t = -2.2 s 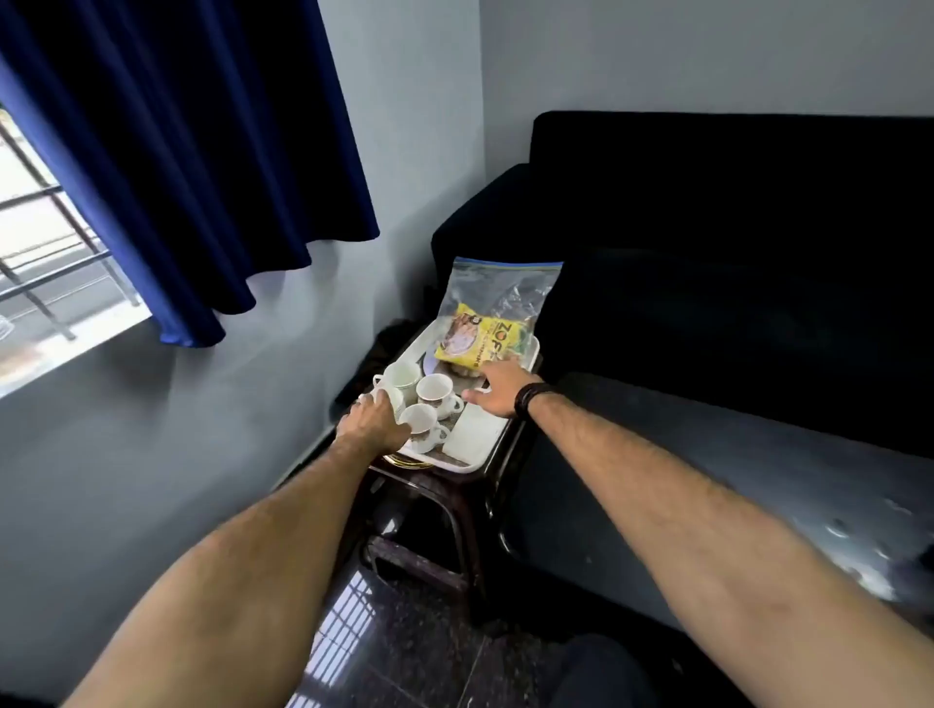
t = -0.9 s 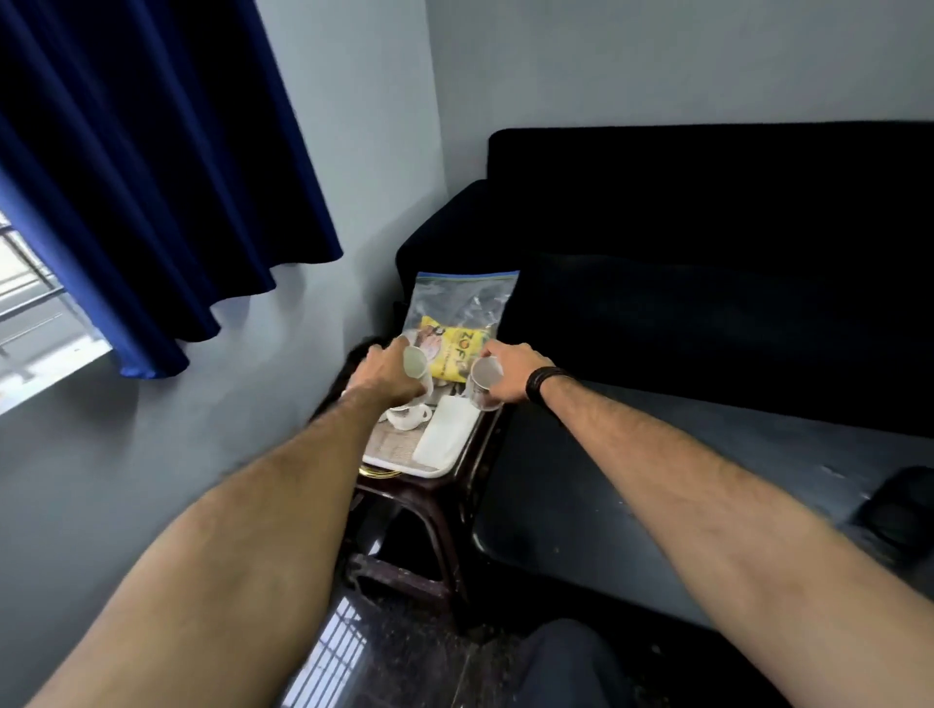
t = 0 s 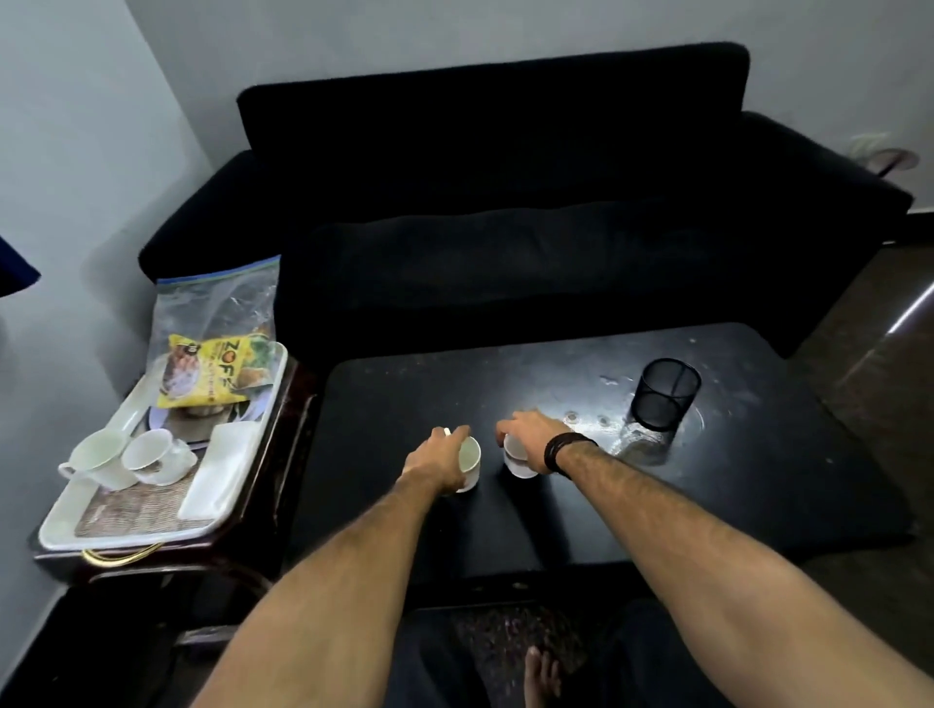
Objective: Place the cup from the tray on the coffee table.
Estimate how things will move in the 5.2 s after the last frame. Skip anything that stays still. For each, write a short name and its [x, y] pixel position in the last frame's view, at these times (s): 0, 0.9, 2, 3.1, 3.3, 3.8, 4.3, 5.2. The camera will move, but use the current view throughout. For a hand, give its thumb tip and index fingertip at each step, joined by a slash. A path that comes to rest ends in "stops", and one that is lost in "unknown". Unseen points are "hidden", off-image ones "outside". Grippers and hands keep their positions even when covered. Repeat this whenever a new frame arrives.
plain white mug: [466, 461] [476, 440] stops
patterned white teacup: [518, 455] [535, 430] [538, 433] stops
plain white mug: [102, 458] [102, 458] [102, 458] [100, 462] [109, 449] [127, 444] [258, 414] [351, 489]
patterned white teacup: [158, 457] [158, 457] [158, 457] [145, 457] [147, 453] [163, 420] [348, 426] [393, 474]
left hand: [467, 478]/[466, 433] [493, 452]/[461, 432] [503, 459]/[456, 427] [115, 489]/[63, 484] [125, 459]/[74, 449] [151, 448]/[105, 437] [269, 431]/[243, 391] [375, 499]/[333, 477]
right hand: [526, 458]/[503, 441] [522, 435]/[538, 422] [528, 446]/[551, 406] [134, 491]/[163, 432] [132, 480]/[164, 420] [155, 445]/[174, 400] [343, 447]/[341, 411] [374, 495]/[416, 448]

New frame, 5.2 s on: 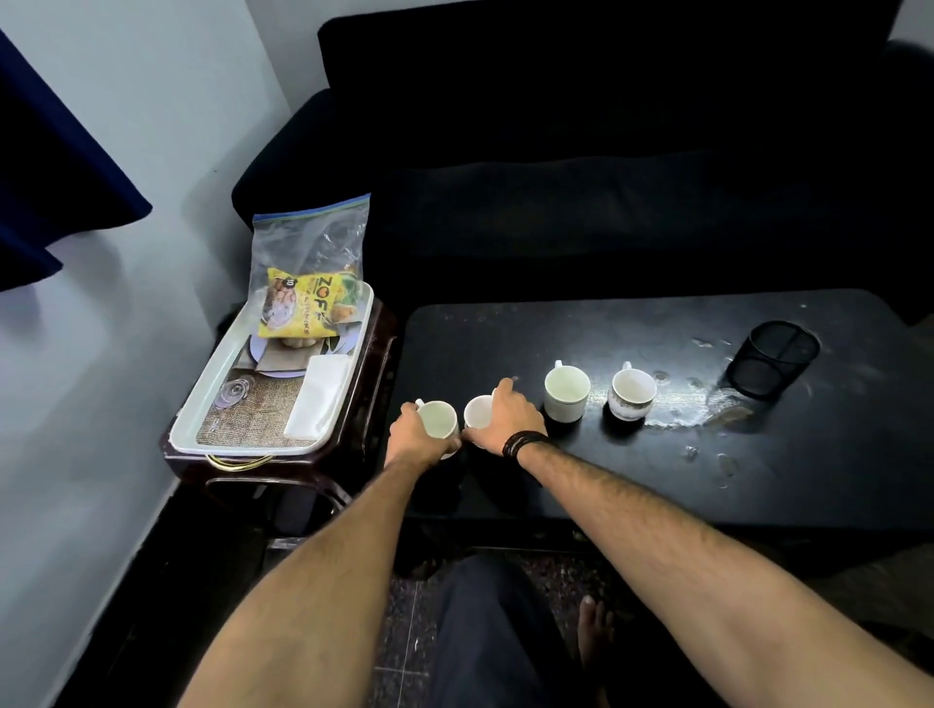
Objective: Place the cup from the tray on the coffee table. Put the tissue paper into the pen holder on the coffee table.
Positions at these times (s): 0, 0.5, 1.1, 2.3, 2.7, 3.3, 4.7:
plain white mug: [438, 426] [482, 348] [576, 335] [566, 342] stops
patterned white teacup: [480, 416] [547, 332] [625, 336] [620, 343] stops
folded white tissue: [317, 396] [317, 396] [317, 396] [317, 396] [317, 396] [319, 398] [637, 337]
left hand: [463, 438]/[421, 414] [500, 359]/[462, 335] [590, 351]/[565, 323] [570, 329]/[518, 302] [430, 345]/[380, 323] [283, 420]/[263, 418] [573, 388]/[540, 357]
right hand: [461, 434]/[501, 394] [531, 345]/[557, 313] [613, 350]/[626, 323] [593, 325]/[613, 295] [458, 330]/[477, 294] [316, 388]/[336, 355] [647, 315]/[655, 323]

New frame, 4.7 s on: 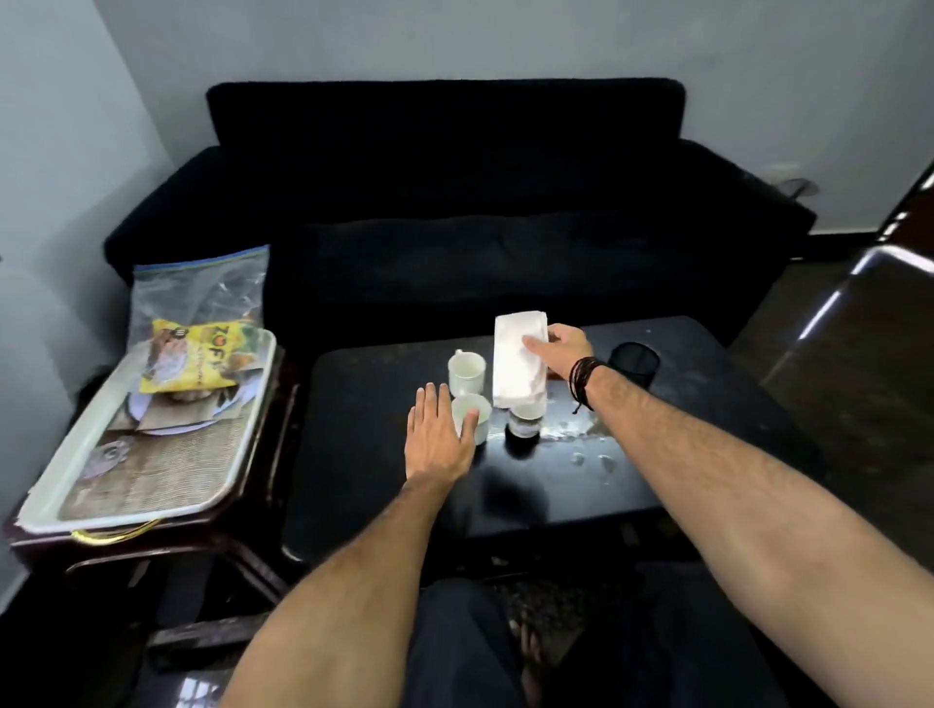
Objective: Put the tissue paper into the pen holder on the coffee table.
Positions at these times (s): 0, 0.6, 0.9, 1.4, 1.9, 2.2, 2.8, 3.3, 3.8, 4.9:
folded white tissue: [520, 359] [586, 442] [590, 429] [595, 431] [603, 445] [604, 445] [629, 436] [639, 401] [644, 332] [626, 340]
folded white tissue: hidden hidden hidden hidden hidden hidden [677, 404] [677, 404] [677, 404] [625, 429]
left hand: [471, 408]/[440, 385] [584, 468]/[565, 443] [594, 460]/[576, 429] [576, 444]/[567, 429] [579, 450]/[576, 433] [591, 450]/[580, 433] [597, 448]/[580, 430] [604, 454]/[574, 424] stops
right hand: [525, 340]/[533, 346] [602, 430]/[600, 426] [600, 413]/[607, 418] [605, 427]/[612, 417] [608, 438]/[586, 419] [608, 441]/[600, 422] [638, 443]/[651, 434] [659, 404]/[655, 388] [661, 328]/[662, 315] [616, 425]/[638, 412]

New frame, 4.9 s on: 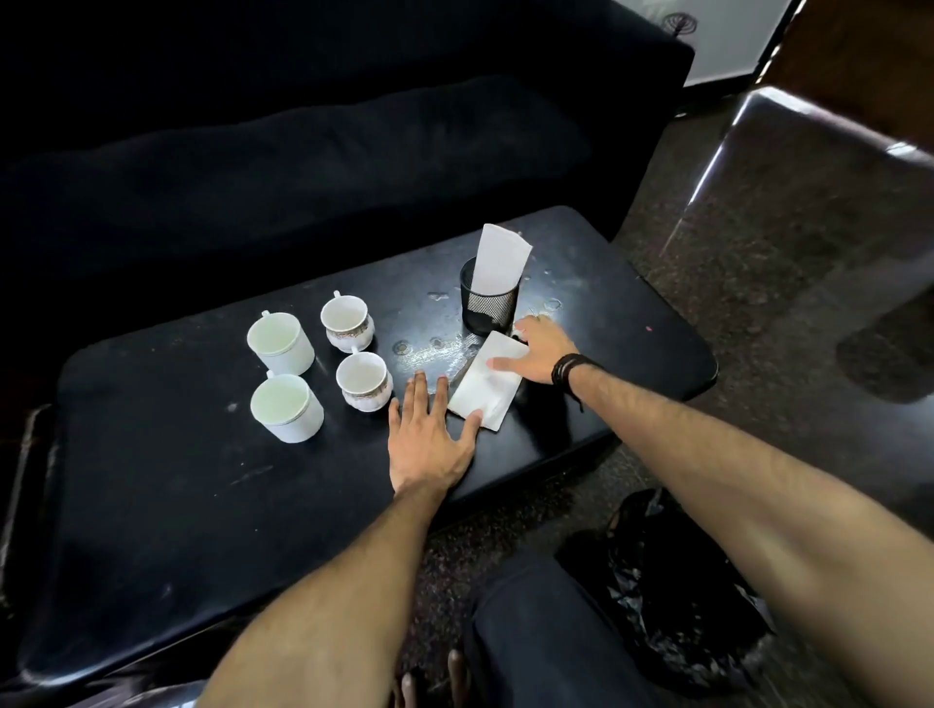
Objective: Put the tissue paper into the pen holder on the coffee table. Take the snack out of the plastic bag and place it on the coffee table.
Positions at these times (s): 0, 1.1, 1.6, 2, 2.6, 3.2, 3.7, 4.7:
folded white tissue: [487, 381] [508, 236] [493, 261] stops
left hand: [473, 411]/[436, 375] [472, 408]/[437, 373] [474, 409]/[438, 374] [474, 409]/[437, 374] [391, 387]/[358, 334] outside outside outside
right hand: [488, 367]/[514, 344] [529, 214]/[529, 201] [490, 254]/[495, 202] [482, 277]/[501, 215] [350, 284]/[362, 205] outside outside outside

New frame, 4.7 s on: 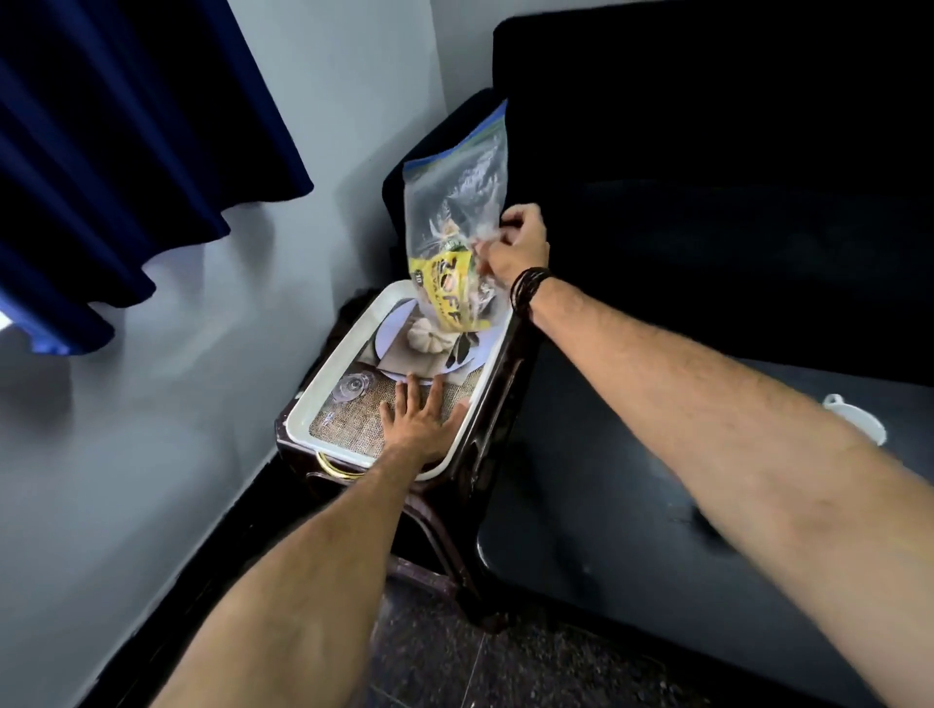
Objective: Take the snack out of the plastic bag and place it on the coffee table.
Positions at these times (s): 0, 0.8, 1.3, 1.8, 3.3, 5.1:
clear zip bag with blue seal: [457, 226] [582, 407] [594, 423] [613, 433] [610, 444] [601, 429]
yellow Zoff snack packet: [450, 285] [564, 448] [576, 459] [590, 478] [589, 483] [541, 432]
left hand: [464, 404]/[436, 373] [614, 350]/[585, 378] [644, 366]/[615, 389] [637, 398]/[633, 423] [634, 360]/[571, 377] [613, 523]/[530, 431]
right hand: [483, 253]/[501, 225] [588, 492]/[616, 398] [630, 403]/[622, 372] [651, 385]/[658, 395] [644, 371]/[651, 371] [614, 413]/[609, 418]

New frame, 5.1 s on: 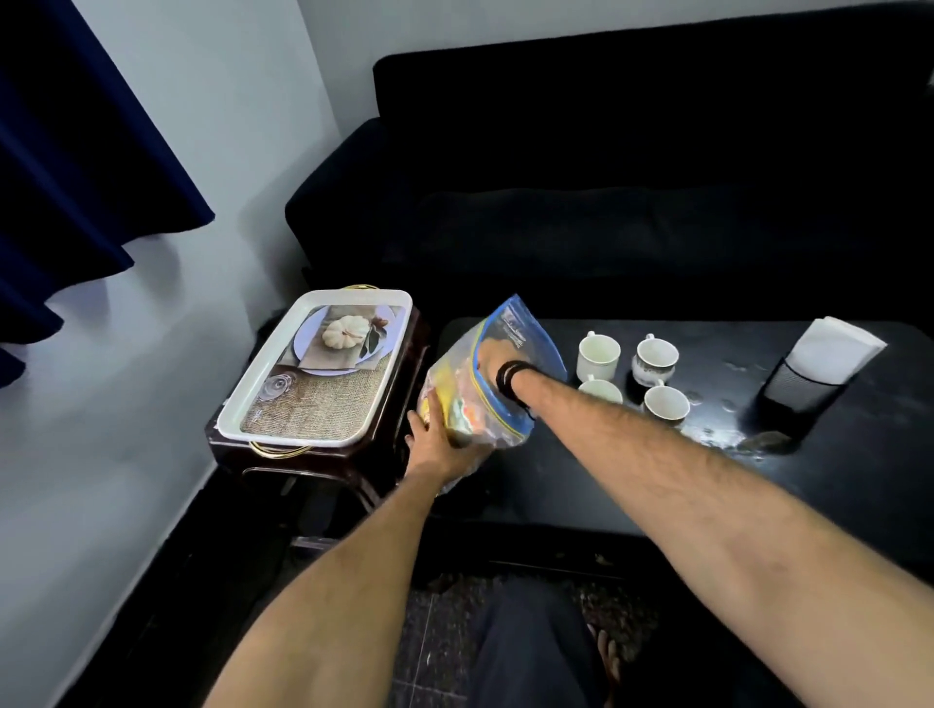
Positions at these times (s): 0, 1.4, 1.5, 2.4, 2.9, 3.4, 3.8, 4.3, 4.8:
clear zip bag with blue seal: [486, 382] [464, 368] [467, 370] [452, 368] [463, 368] [480, 371] [475, 372] [454, 363] [465, 362]
yellow Zoff snack packet: [442, 394] [442, 394] [442, 394] [547, 291] [512, 384] stops
maroon and orange snack packet: hidden [458, 363] [458, 363] [458, 363] [458, 363] [458, 361] [458, 359] [551, 277] [533, 338]
left hand: [496, 446]/[430, 392] [458, 423]/[411, 401] [462, 421]/[411, 402] [446, 445]/[440, 448] [441, 438]/[442, 442] [455, 430]/[439, 407] [460, 434]/[445, 415] [443, 433]/[442, 434] [447, 436]/[443, 429]
right hand: [486, 363]/[486, 370] [469, 368]/[479, 377] [477, 380]/[481, 393] [572, 275]/[588, 292] [536, 358]/[549, 345] [472, 361]/[475, 363] [468, 349]/[472, 360] [574, 271]/[582, 277] [545, 345]/[558, 338]

